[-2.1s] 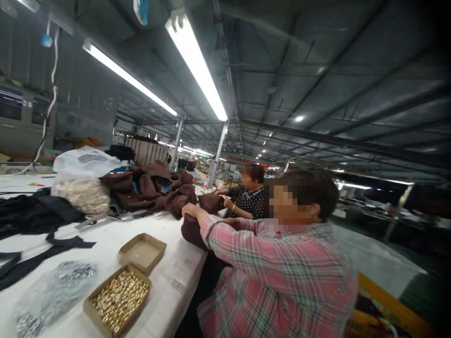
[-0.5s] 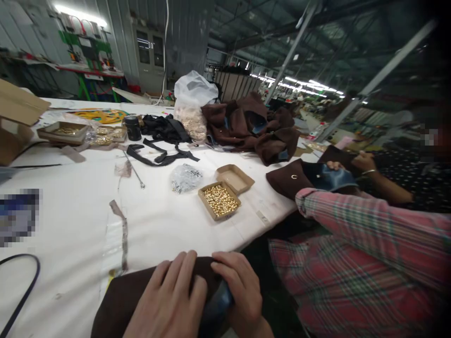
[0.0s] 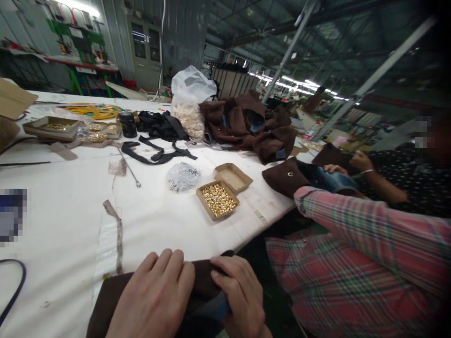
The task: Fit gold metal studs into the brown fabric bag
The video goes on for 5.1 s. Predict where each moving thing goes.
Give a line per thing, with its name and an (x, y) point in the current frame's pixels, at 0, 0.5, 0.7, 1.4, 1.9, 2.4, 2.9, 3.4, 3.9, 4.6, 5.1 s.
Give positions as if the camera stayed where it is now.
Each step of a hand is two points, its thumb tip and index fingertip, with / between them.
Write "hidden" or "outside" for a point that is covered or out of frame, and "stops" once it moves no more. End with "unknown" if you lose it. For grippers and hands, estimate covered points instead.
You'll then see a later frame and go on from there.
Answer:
brown fabric bag with blue lining: (166, 300) (165, 303) (166, 303) (171, 307) (170, 313) (167, 314) (170, 314) (170, 314) (165, 314) (167, 316) (167, 323)
left hand: (175, 276)/(187, 272) (168, 283)/(195, 259) (172, 280)/(184, 285) (189, 295)/(186, 300) (191, 292)/(200, 273) (187, 300)/(184, 302) (183, 299)/(179, 311) (180, 292)/(181, 299) (172, 310)/(189, 294) (169, 315)/(185, 295) outside/(184, 314)
right hand: (226, 283)/(215, 281) (226, 293)/(215, 294) (227, 293)/(214, 299) (231, 299)/(220, 305) (223, 300)/(207, 295) (225, 297)/(214, 302) (232, 314)/(222, 314) (223, 305)/(213, 303) (229, 301)/(216, 310) (228, 303)/(216, 300) (230, 303)/(220, 303)

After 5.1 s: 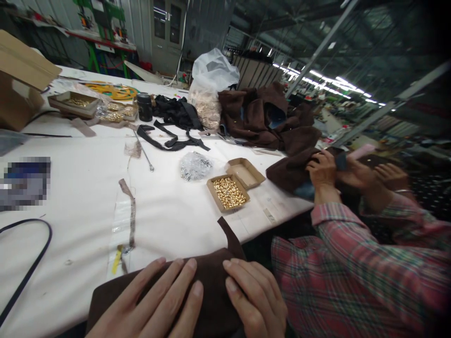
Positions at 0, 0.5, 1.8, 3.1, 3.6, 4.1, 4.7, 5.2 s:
brown fabric bag with blue lining: (180, 297) (202, 312) (187, 306) (198, 305) (208, 315) (213, 319) (216, 307) (215, 306)
left hand: (176, 316)/(195, 292) (210, 330)/(217, 285) (196, 336)/(206, 314) (188, 304)/(199, 314) (168, 309)/(213, 284) (186, 312)/(215, 313) (199, 306)/(224, 300) (194, 296)/(203, 307)
right hand: (241, 290)/(230, 289) (243, 308)/(231, 309) outside/(225, 324) (245, 314)/(230, 322) (253, 324)/(235, 322) (253, 324)/(237, 320) (252, 317)/(237, 310) (254, 319)/(237, 308)

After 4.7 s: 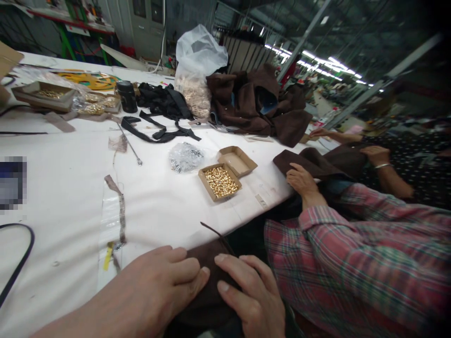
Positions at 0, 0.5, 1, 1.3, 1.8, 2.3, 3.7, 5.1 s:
brown fabric bag with blue lining: (204, 293) (203, 292) (185, 280) (162, 242) (176, 236) (176, 237) (165, 242) (190, 200)
left hand: (188, 294)/(213, 285) (183, 285)/(192, 294) (166, 257)/(192, 245) (164, 198)/(165, 194) (164, 193)/(159, 184) (183, 189)/(176, 179) (198, 205)/(180, 208) (215, 174)/(216, 179)
right hand: (239, 299)/(225, 294) (241, 300)/(225, 292) (226, 248)/(208, 241) (198, 188)/(193, 185) (188, 182)/(191, 181) (190, 178)/(194, 175) (207, 204)/(200, 203) (198, 200)/(195, 201)

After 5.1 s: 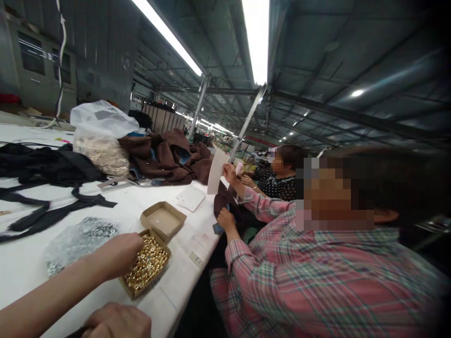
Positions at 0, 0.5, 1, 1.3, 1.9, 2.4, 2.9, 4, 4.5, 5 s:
brown fabric bag with blue lining: (78, 333) outside hidden hidden hidden hidden hidden outside outside outside
left hand: (131, 251)/(134, 257) (90, 282)/(96, 284) outside outside outside outside outside unknown
right hand: (98, 321)/(89, 329) outside outside outside outside outside outside outside unknown

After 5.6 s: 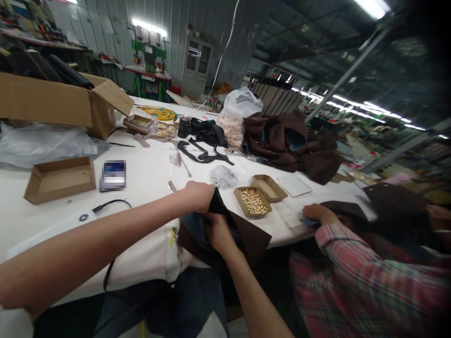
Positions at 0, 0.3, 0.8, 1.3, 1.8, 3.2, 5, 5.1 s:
left hand: (202, 211)/(209, 195) (188, 223)/(186, 215) (189, 222)/(186, 219) (186, 220)/(189, 221) (191, 227)/(190, 220) (191, 222)/(193, 221) unknown
right hand: (205, 226)/(195, 223) (203, 230)/(190, 227) (201, 231)/(194, 233) (202, 235)/(194, 235) (204, 236)/(198, 239) (205, 232)/(197, 233) unknown

